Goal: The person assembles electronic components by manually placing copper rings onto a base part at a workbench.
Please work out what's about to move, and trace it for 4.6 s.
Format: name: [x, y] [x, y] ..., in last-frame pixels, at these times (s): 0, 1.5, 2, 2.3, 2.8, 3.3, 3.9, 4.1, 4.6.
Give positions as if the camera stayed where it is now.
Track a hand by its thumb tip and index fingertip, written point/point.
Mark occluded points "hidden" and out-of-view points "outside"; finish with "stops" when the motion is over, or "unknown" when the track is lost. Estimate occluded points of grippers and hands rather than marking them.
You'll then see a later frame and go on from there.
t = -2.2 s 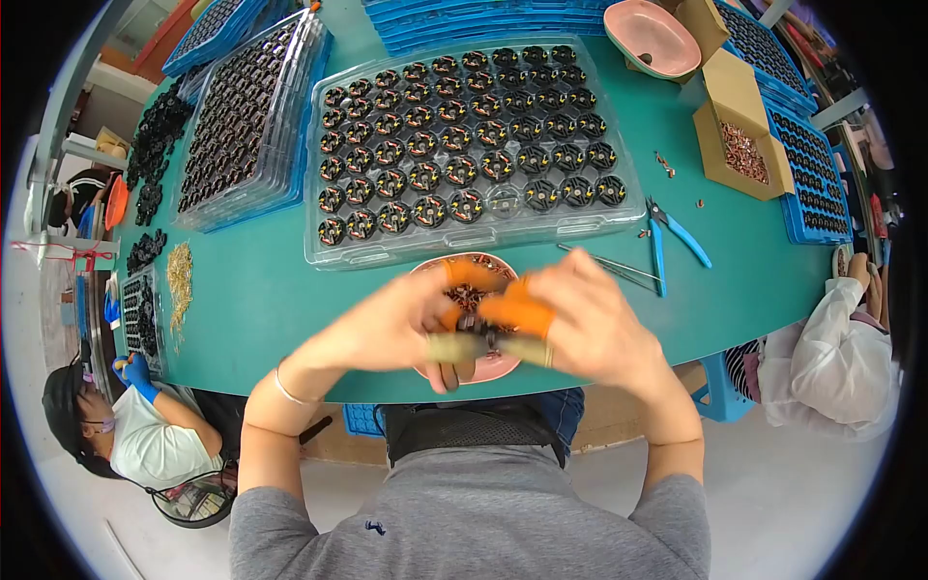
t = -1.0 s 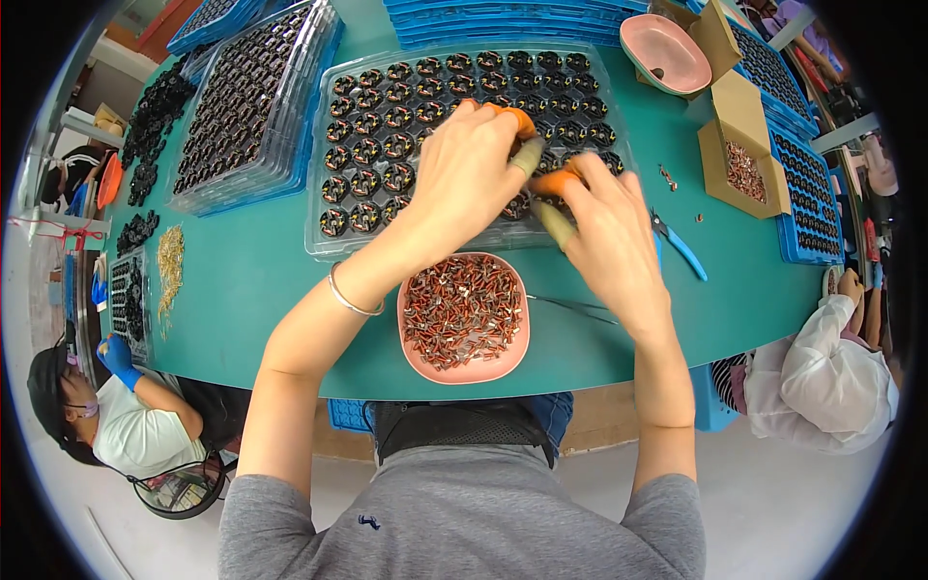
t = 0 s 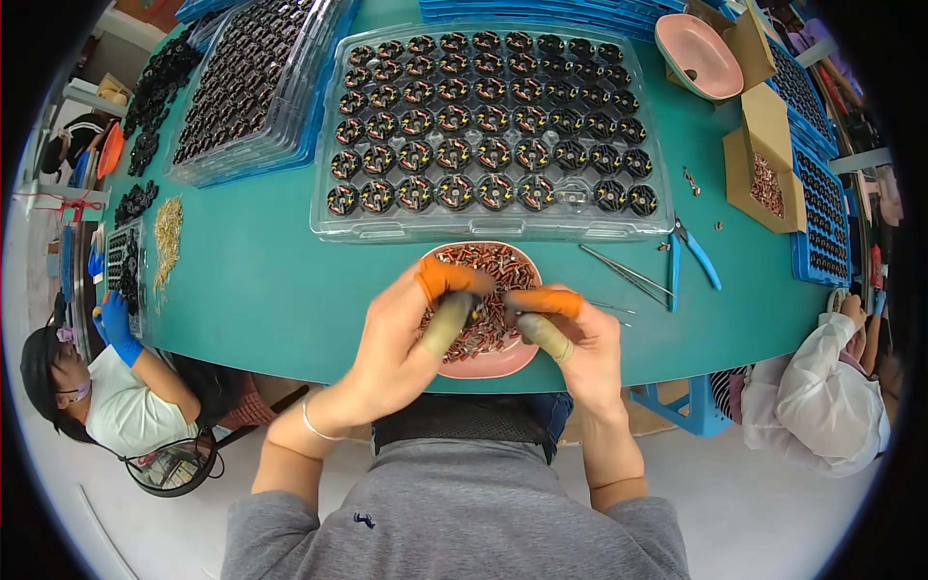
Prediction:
round black plastic base: [467, 306] [457, 343] [461, 348] [471, 352] [469, 357] [498, 326] [495, 327] [489, 324] [489, 324]
left hand: [465, 303]/[479, 285] [496, 347]/[501, 327] [500, 350]/[502, 331] [497, 344]/[496, 324] [492, 348]/[491, 329] [499, 363]/[488, 300] [488, 361]/[481, 306] [492, 358]/[480, 302] [487, 344]/[476, 293]
right hand: [517, 331]/[514, 302] [517, 351]/[526, 312] [512, 349]/[524, 325] [507, 338]/[519, 314] [508, 337]/[519, 321] [518, 338]/[528, 316] unknown

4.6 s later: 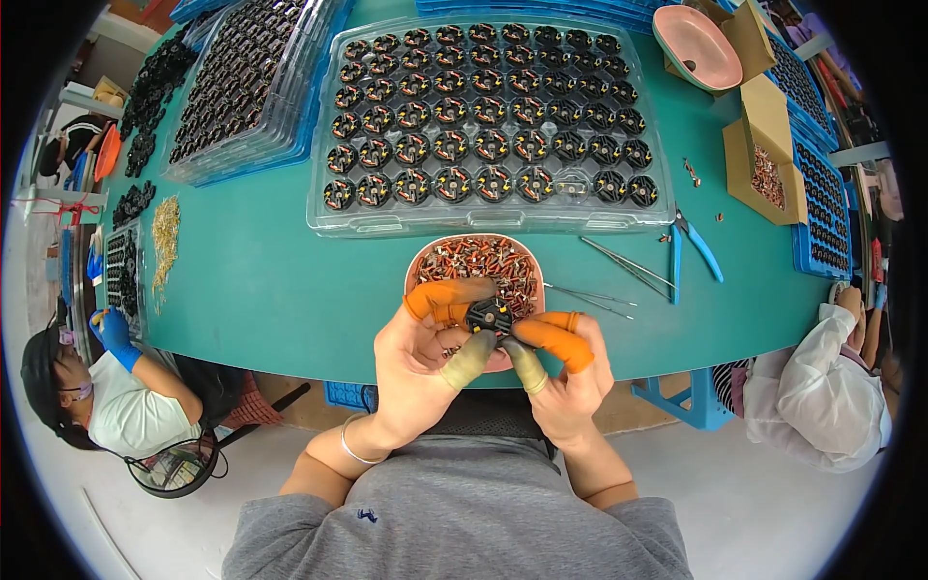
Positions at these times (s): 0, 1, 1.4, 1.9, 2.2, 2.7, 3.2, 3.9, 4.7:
left hand: [487, 338]/[476, 286] [489, 346]/[475, 292] [492, 355]/[476, 303] [490, 345]/[488, 294] [491, 350]/[491, 297] [490, 351]/[481, 298] [495, 341]/[485, 296] [493, 342]/[485, 296] [490, 335]/[485, 289]
right hand: [506, 342]/[533, 328] [511, 345]/[532, 331] [525, 343]/[536, 328] [513, 352]/[525, 331] [519, 358]/[532, 330] [514, 344]/[528, 309] [508, 343]/[526, 302] [509, 336]/[529, 294] [515, 330]/[528, 298]

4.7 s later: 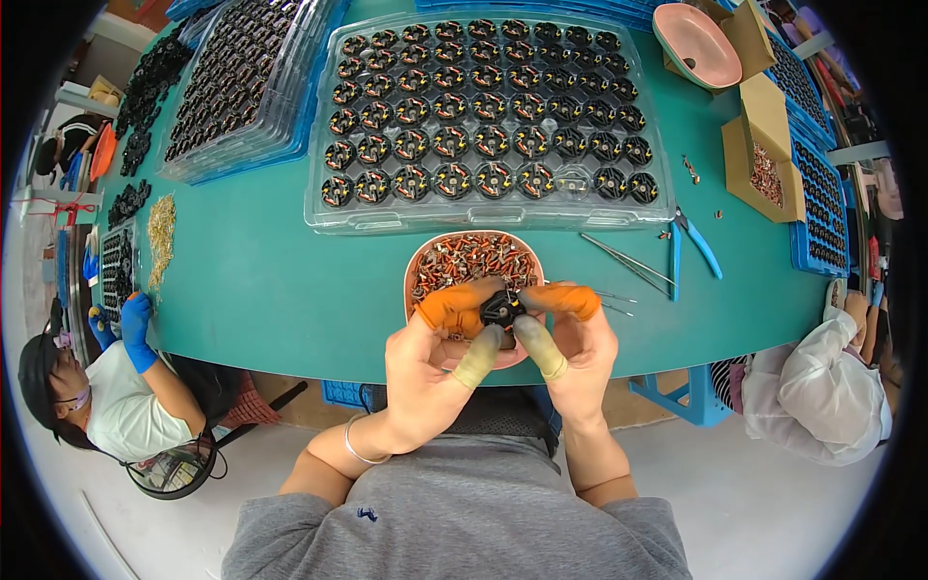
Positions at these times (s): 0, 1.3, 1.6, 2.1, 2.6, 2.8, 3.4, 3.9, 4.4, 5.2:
round black plastic base: [502, 307] [448, 299] [461, 316] [478, 331] [485, 349] [491, 346] [498, 347] [508, 307] [499, 307] [495, 311]
small copper coil: hidden hidden [511, 313] [504, 320] [507, 321] [507, 318] [508, 322] [538, 306] [510, 322] [503, 327]
left hand: [492, 332]/[488, 286] [457, 308]/[451, 275] [479, 323]/[475, 289] [493, 334]/[495, 321] [489, 328]/[496, 323] [491, 328]/[498, 307] [492, 342]/[495, 318] [506, 334]/[501, 276] [500, 341]/[485, 273] [493, 349]/[487, 284]
right hand: [518, 327]/[531, 294] [505, 326]/[503, 304] [515, 324]/[518, 302] [516, 326]/[517, 309] [517, 330]/[518, 313] [511, 335]/[522, 310] [514, 329]/[521, 305] [538, 313]/[545, 298] [516, 328]/[520, 309] [511, 333]/[519, 310]

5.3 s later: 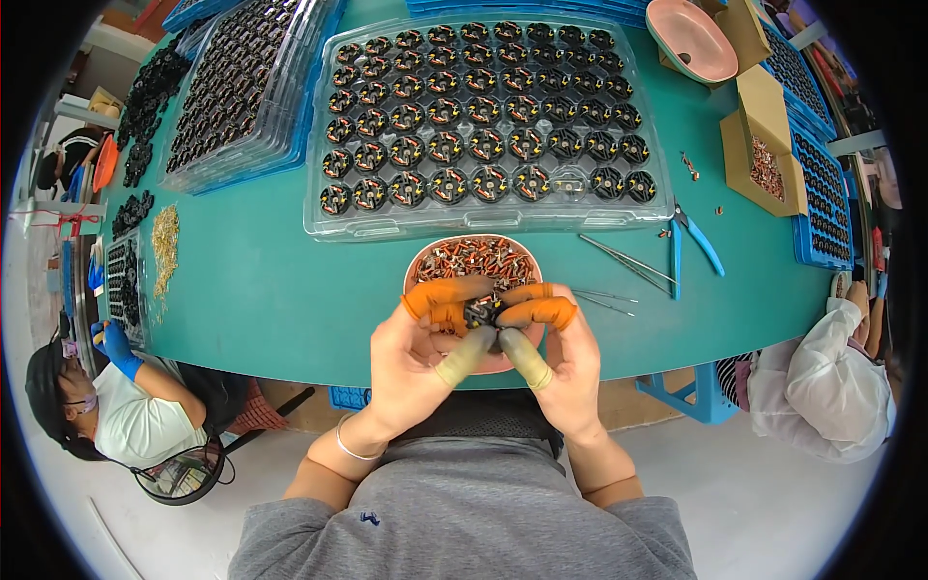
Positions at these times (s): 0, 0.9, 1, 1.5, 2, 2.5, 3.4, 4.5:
round black plastic base: [483, 312] [481, 319] [480, 319] [485, 323] [495, 320] [497, 316] [498, 310] [501, 305]
left hand: [487, 340]/[479, 283] [487, 343]/[462, 294] [487, 344]/[459, 293] [481, 337]/[480, 290] [496, 341]/[486, 287] [492, 339]/[486, 293] [490, 334]/[476, 280] [492, 337]/[487, 279]
right hand: [503, 339]/[512, 316] [507, 333]/[520, 316] [508, 330]/[521, 316] [501, 351]/[514, 327] [512, 343]/[526, 307] [512, 340]/[524, 301] [510, 333]/[527, 293] [527, 317]/[526, 280]

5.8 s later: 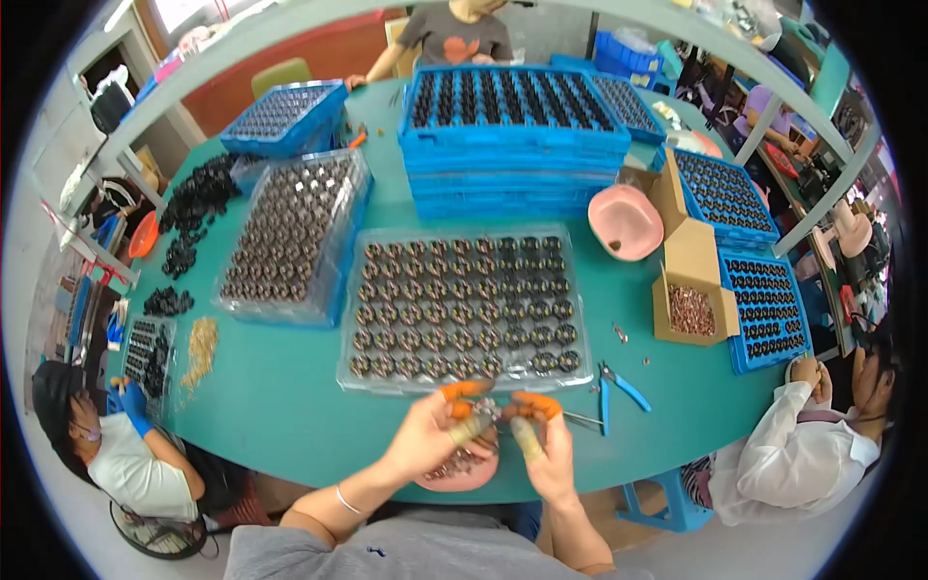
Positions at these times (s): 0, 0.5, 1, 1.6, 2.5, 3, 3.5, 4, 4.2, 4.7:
round black plastic base: [486, 412] [501, 436] [468, 455] [444, 467] [436, 469] stops
dark metal tweezers: hidden hidden [558, 434] [559, 449] [502, 498] [499, 499] [494, 518] stops
left hand: [482, 420]/[487, 388] [503, 438]/[499, 418] [471, 456]/[489, 439] [448, 468]/[464, 457] [438, 471]/[451, 456] stops
right hand: [507, 426]/[519, 397] [549, 452]/[549, 435] [543, 443]/[549, 433] [535, 455]/[533, 437] [467, 497]/[477, 490] [464, 501]/[474, 493] [461, 512]/[457, 495] stops

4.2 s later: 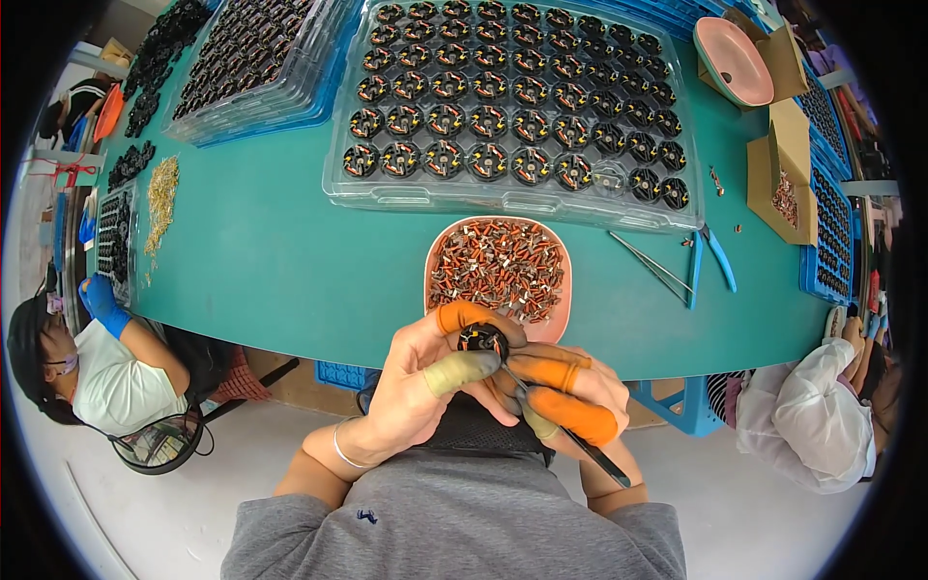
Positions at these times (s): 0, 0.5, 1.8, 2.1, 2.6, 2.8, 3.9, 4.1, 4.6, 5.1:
round black plastic base: [483, 345] [486, 341] [622, 196] [603, 171] [612, 178] stops
round black plastic base: [608, 139] [608, 139] [608, 139] [611, 138] [616, 135] [618, 134] [485, 346] [491, 346] [489, 359] [500, 360]
dark metal tweezers: [570, 429] [575, 426] [623, 304] stops
left hand: [489, 354]/[510, 328] [498, 348]/[513, 325] [577, 218]/[571, 154] [595, 126]/[578, 106] [590, 138]/[590, 119] [620, 150]/[608, 114] [513, 351]/[512, 327] [520, 351]/[514, 324] [506, 355]/[509, 336] [508, 349]/[506, 332]
right hand: [516, 414]/[517, 393] [514, 405]/[520, 390] [621, 236]/[635, 191] [623, 188]/[632, 152] [609, 241]/[628, 223] [543, 319]/[546, 293] [527, 338]/[530, 316] [526, 342]/[519, 318] [520, 351]/[530, 320] [520, 346]/[534, 319]

